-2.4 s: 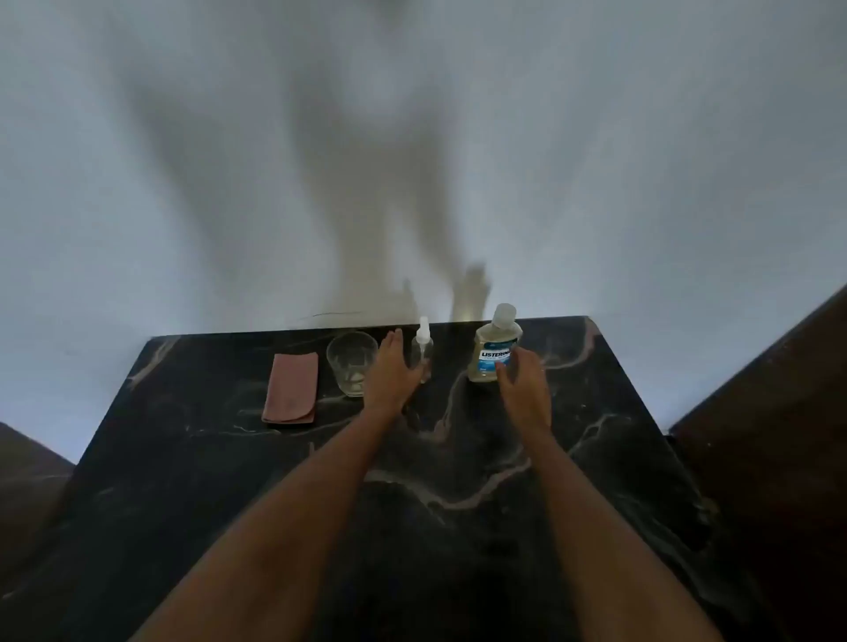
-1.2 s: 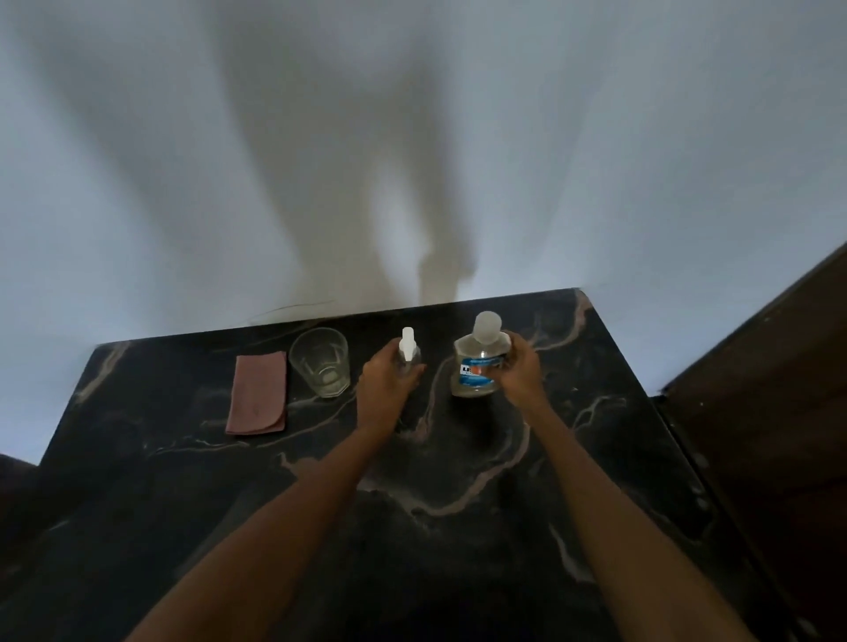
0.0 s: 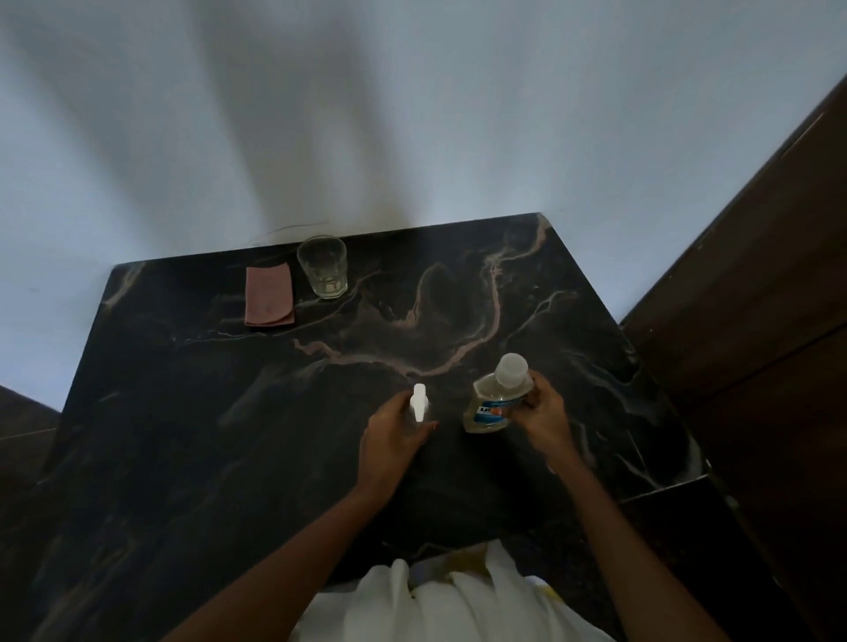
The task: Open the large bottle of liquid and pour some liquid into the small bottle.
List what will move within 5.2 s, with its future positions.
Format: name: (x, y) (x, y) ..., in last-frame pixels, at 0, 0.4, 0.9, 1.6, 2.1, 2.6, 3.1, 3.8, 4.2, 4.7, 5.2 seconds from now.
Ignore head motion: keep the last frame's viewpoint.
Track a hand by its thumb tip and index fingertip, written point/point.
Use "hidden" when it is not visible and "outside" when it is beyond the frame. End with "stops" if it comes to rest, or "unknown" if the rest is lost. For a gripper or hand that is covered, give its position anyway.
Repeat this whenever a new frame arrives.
translucent white bottle cap: (512, 369) (510, 377) (510, 380) (511, 377) (508, 379) (511, 378) (512, 379) (537, 364) (567, 413) (568, 427) (565, 427)
left hand: (435, 423)/(415, 389) (436, 428)/(412, 395) (438, 433)/(411, 385) (499, 406)/(491, 361) (495, 399)/(493, 390) (493, 399)/(492, 391) (499, 398)/(493, 397) (493, 398)/(494, 385) (495, 401)/(494, 376) (490, 399)/(490, 363) (435, 374)/(432, 335)
right hand: (494, 410)/(507, 374) (491, 418)/(505, 380) (488, 422)/(508, 375) (489, 380)/(505, 355) (503, 381)/(501, 355) (497, 380)/(501, 349) (498, 389)/(495, 358) (524, 371)/(514, 342) (556, 418)/(567, 407) (554, 436)/(573, 413) (524, 396)/(538, 365)

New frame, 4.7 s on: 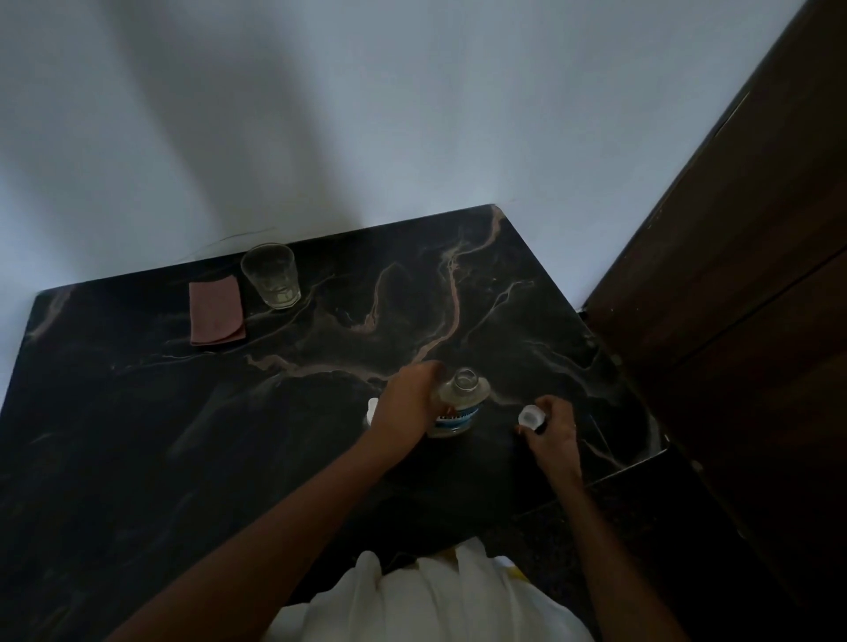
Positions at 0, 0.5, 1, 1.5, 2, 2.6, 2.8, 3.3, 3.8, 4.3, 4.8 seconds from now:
small clear bottle: (372, 428) (372, 428) (371, 442) (369, 443) (368, 443) (369, 442) (368, 443) (369, 444) (370, 445) (369, 445) (371, 438)
white pump cap with tube: (372, 410) (372, 410) (370, 418) (374, 419) (380, 415) (379, 408) (376, 406) (369, 410) (374, 417) (380, 412) (389, 392)
left hand: (449, 400)/(447, 364) (389, 381)/(385, 341) (379, 442)/(372, 393) (376, 431)/(378, 402) (375, 431)/(381, 404) (371, 432)/(381, 404) (370, 432)/(380, 401) (364, 434)/(375, 406) (370, 434)/(379, 403) (370, 434)/(380, 401) (378, 434)/(377, 401)
right hand: (519, 428)/(536, 404) (481, 395)/(492, 363) (371, 439)/(380, 390) (365, 420)/(373, 404) (368, 422)/(367, 405) (367, 429)/(373, 406) (358, 433)/(372, 404) (355, 433)/(367, 399) (359, 429)/(375, 397) (359, 432)/(382, 398) (378, 405)/(389, 382)

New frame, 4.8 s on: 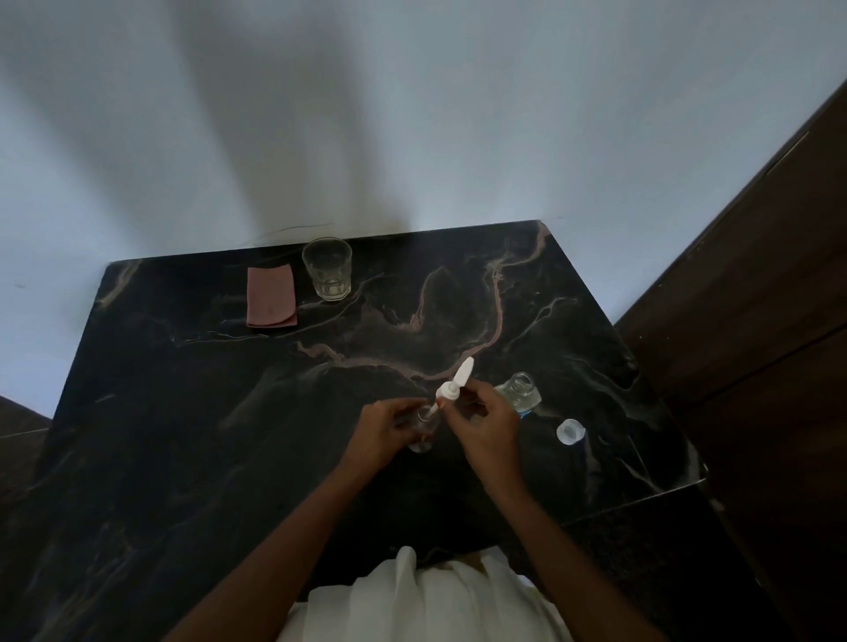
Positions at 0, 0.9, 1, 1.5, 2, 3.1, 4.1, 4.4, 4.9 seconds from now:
large Listerine bottle: (517, 394) (517, 394) (517, 394) (517, 394) (517, 394) (509, 407) (566, 253) (571, 236) (570, 234)
small clear bottle: (421, 432) (426, 429) (426, 428) (427, 429) (426, 429) (428, 426) (464, 304) (471, 304) (473, 312)
white pump cap with tube: (450, 388) (629, 418) (619, 439) (587, 457) (573, 457) stops
left hand: (428, 428)/(428, 397) (427, 433)/(428, 396) (427, 433)/(428, 397) (425, 433)/(427, 395) (423, 434)/(428, 396) (435, 439)/(433, 400) (486, 311)/(472, 248) (498, 307)/(477, 244) (503, 309)/(482, 245)
right hand: (436, 399)/(448, 379) (629, 418)/(629, 409) (621, 435)/(622, 429) (596, 456)/(608, 446) (588, 462)/(602, 453) (490, 430)/(502, 396) (534, 283)/(555, 238) (540, 264)/(557, 219) (549, 259)/(563, 209)

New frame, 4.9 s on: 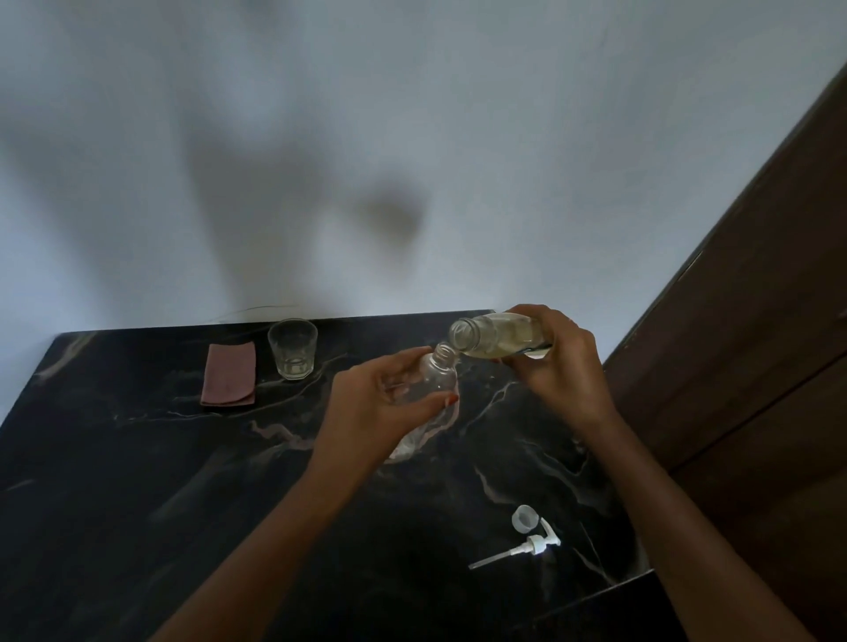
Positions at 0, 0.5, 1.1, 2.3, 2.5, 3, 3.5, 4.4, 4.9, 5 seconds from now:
large Listerine bottle: (506, 336) (508, 333) (512, 327) (520, 322) (520, 322) (523, 320) stops
right hand: (493, 354)/(503, 312) (503, 349)/(510, 309) (503, 343)/(511, 304) (513, 336)/(518, 298) (515, 337)/(519, 298) (519, 334)/(521, 295) stops

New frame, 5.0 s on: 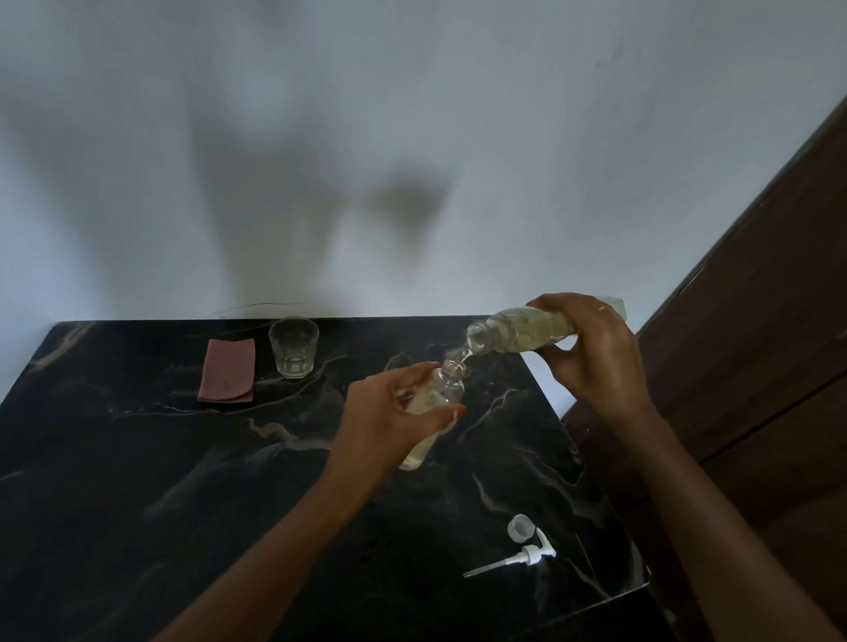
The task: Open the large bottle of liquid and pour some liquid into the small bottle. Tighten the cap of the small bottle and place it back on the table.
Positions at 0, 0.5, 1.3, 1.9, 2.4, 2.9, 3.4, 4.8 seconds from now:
large Listerine bottle: (535, 328) (537, 328) (539, 328) (537, 330) (527, 348) (501, 403) (470, 471) (470, 490)
small clear bottle: (433, 413) (434, 413) (434, 415) (435, 415) (438, 416) (436, 435) (410, 480) (387, 508)
left hand: (458, 402)/(437, 348) (461, 403)/(443, 352) (459, 403)/(438, 347) (464, 406)/(447, 352) (468, 408)/(453, 356) (460, 435)/(449, 385) (423, 498)/(419, 456) (396, 530)/(394, 489)
right hand: (531, 342)/(535, 304) (533, 342)/(536, 302) (538, 343)/(540, 303) (536, 345)/(538, 305) (520, 363)/(527, 322) (479, 412)/(500, 375) (456, 486)/(469, 456) (500, 517)/(505, 483)

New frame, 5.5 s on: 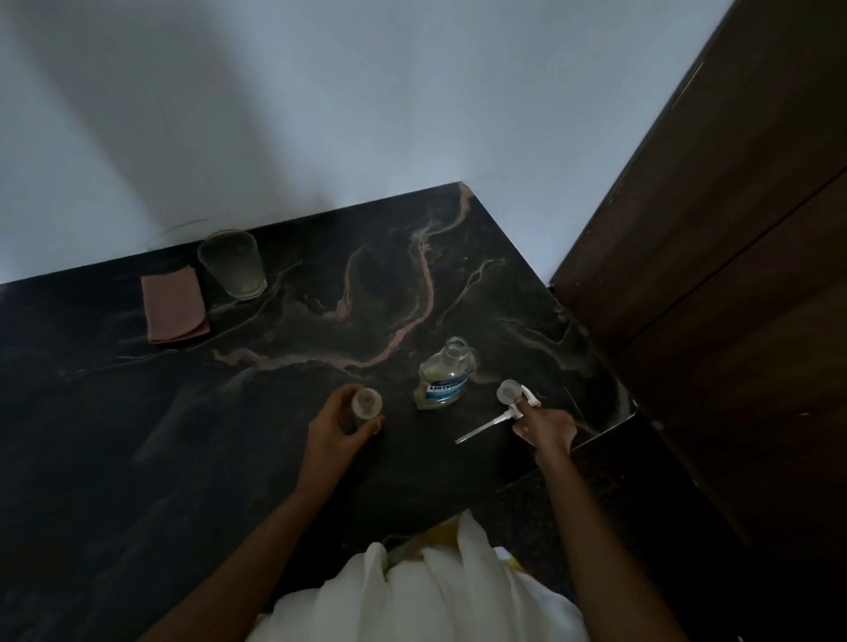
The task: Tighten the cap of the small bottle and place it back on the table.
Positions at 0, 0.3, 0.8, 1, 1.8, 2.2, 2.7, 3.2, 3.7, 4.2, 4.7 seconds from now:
white pump cap with tube: (508, 414) (504, 415) (472, 375) (409, 353) (327, 401) (327, 405) (336, 397) (340, 397) (340, 406) (331, 401) (339, 396)
right hand: (515, 398)/(516, 415) (507, 405)/(515, 413) (494, 358)/(491, 358) (451, 333)/(454, 324) (364, 394)/(366, 372) (362, 400)/(364, 376) (351, 405)/(364, 382) (351, 405)/(364, 381) (363, 405)/(363, 381) stops

